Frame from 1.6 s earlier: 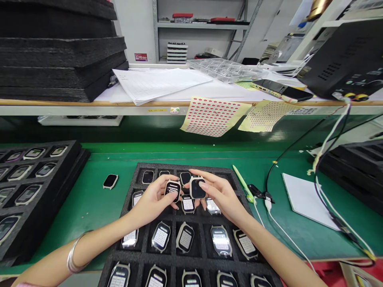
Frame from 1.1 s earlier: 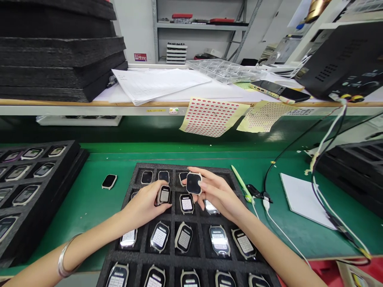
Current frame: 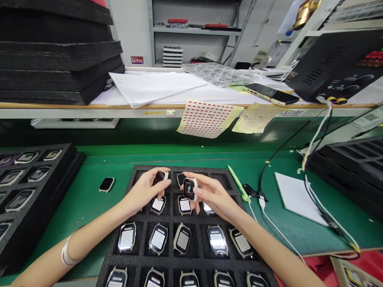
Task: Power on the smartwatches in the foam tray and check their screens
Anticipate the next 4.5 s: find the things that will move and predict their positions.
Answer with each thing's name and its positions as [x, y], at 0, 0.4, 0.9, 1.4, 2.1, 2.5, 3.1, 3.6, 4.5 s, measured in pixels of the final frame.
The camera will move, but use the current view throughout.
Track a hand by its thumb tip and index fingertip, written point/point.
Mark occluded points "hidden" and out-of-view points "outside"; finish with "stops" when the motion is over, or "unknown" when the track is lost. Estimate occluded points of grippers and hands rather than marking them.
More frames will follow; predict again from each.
silver square smartwatch: [190, 188] [189, 191] [190, 192] [191, 194] [191, 192] [192, 193] [193, 191] [194, 190] [223, 181]
silver square smartwatch: [160, 179] [162, 184] [164, 188] [165, 189] [165, 190] [165, 187] [170, 186] stops
left hand: [173, 178]/[171, 171] [170, 188]/[171, 170] [171, 192]/[173, 175] [171, 193]/[174, 177] [170, 192]/[173, 179] [173, 191]/[173, 176] [172, 185]/[174, 173] [173, 187]/[176, 176] [178, 187]/[176, 180]
right hand: [193, 190]/[183, 174] [192, 191]/[182, 176] [194, 193]/[183, 178] [194, 194]/[183, 180] [194, 193]/[184, 180] [196, 191]/[184, 178] [194, 186]/[184, 174] [192, 189]/[185, 174] [222, 186]/[218, 172]

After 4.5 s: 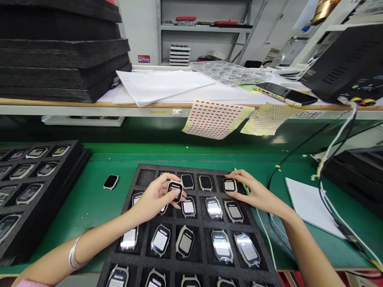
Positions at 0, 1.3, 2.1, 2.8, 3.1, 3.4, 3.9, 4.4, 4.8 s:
silver square smartwatch: [175, 191] hidden [146, 179] stops
silver square smartwatch: [163, 175] [163, 175] [174, 181] [182, 185] [174, 186] [173, 184] [175, 189] stops
left hand: [182, 189]/[180, 182] [161, 180]/[154, 167] [180, 172]/[182, 170] [182, 188]/[187, 167] [184, 192]/[182, 172] [186, 188]/[184, 174] [185, 194]/[188, 180] [183, 195]/[187, 179] [182, 196]/[188, 183]
right hand: [228, 190]/[223, 175] [203, 174]/[200, 175] [206, 182]/[195, 166] [206, 184]/[195, 169] [205, 183]/[193, 168] [204, 184]/[194, 169] [203, 186]/[192, 171] stops

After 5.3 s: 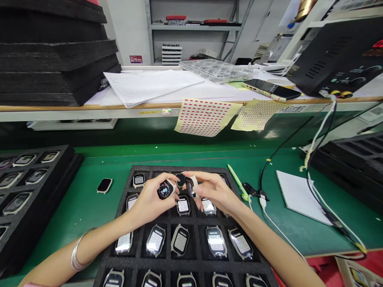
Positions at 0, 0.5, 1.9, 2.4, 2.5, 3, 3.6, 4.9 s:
left hand: [176, 195]/[180, 181] [178, 189]/[174, 171] [172, 188]/[174, 181] [177, 191]/[174, 183] [176, 191]/[175, 184] [177, 193]/[176, 186] [177, 193]/[176, 185] [179, 196]/[175, 171]

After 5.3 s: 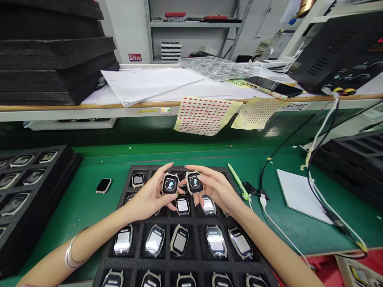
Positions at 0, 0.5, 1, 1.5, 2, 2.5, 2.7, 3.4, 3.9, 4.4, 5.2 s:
left hand: [178, 194]/[175, 163] [178, 191]/[178, 170] [171, 187]/[172, 180] [172, 191]/[173, 183] [173, 190]/[176, 181] [175, 187]/[178, 169] [177, 187]/[180, 170] [178, 193]/[180, 174] [177, 194]/[180, 175] [176, 192]/[178, 172] [177, 191]/[178, 172]
right hand: [198, 176]/[187, 167] [197, 181]/[188, 164] [195, 182]/[186, 168] [194, 187]/[183, 170] [194, 185]/[184, 171] [193, 184]/[184, 167] [193, 183]/[183, 167] [193, 187]/[183, 172] [193, 189]/[183, 176] [194, 189]/[183, 175] [196, 191]/[184, 174]

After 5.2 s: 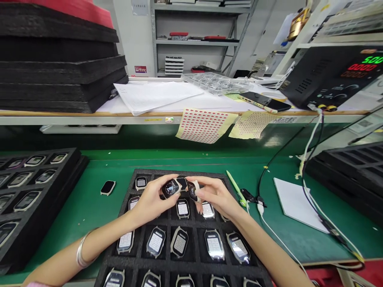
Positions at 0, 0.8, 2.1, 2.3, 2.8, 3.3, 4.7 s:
left hand: [177, 193]/[179, 176] [179, 190]/[171, 177] [176, 193]/[177, 180] [175, 195]/[178, 181] [176, 193]/[178, 178] [176, 194]/[178, 177] [177, 196]/[181, 179]
right hand: [196, 192]/[185, 178] [195, 182]/[184, 173] [192, 189]/[183, 178] stops

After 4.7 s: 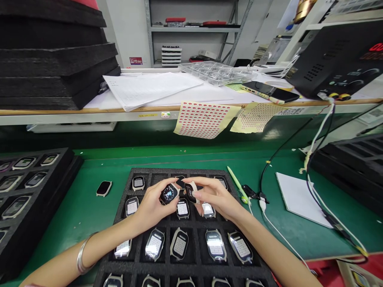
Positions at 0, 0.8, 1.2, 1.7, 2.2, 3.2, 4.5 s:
silver square smartwatch: [169, 194] [168, 192] [168, 192] [168, 186] [171, 185] [170, 185] [160, 179]
silver square smartwatch: [191, 192] [191, 192] [191, 192] [192, 187] [194, 186] [195, 185] hidden
silver square smartwatch: [180, 183] [180, 183] [180, 183] [180, 183] [180, 183] [180, 183] [189, 173]
left hand: [176, 197]/[179, 179] [175, 195]/[178, 177] [175, 195]/[178, 177] [181, 195]/[175, 174] [172, 192]/[174, 174] [176, 184]/[173, 176] [169, 187]/[164, 167]
right hand: [193, 192]/[183, 181] [193, 192]/[183, 181] [193, 193]/[183, 180] [194, 184]/[184, 171] [198, 177]/[186, 170] [195, 183]/[189, 167] [186, 166]/[183, 165]

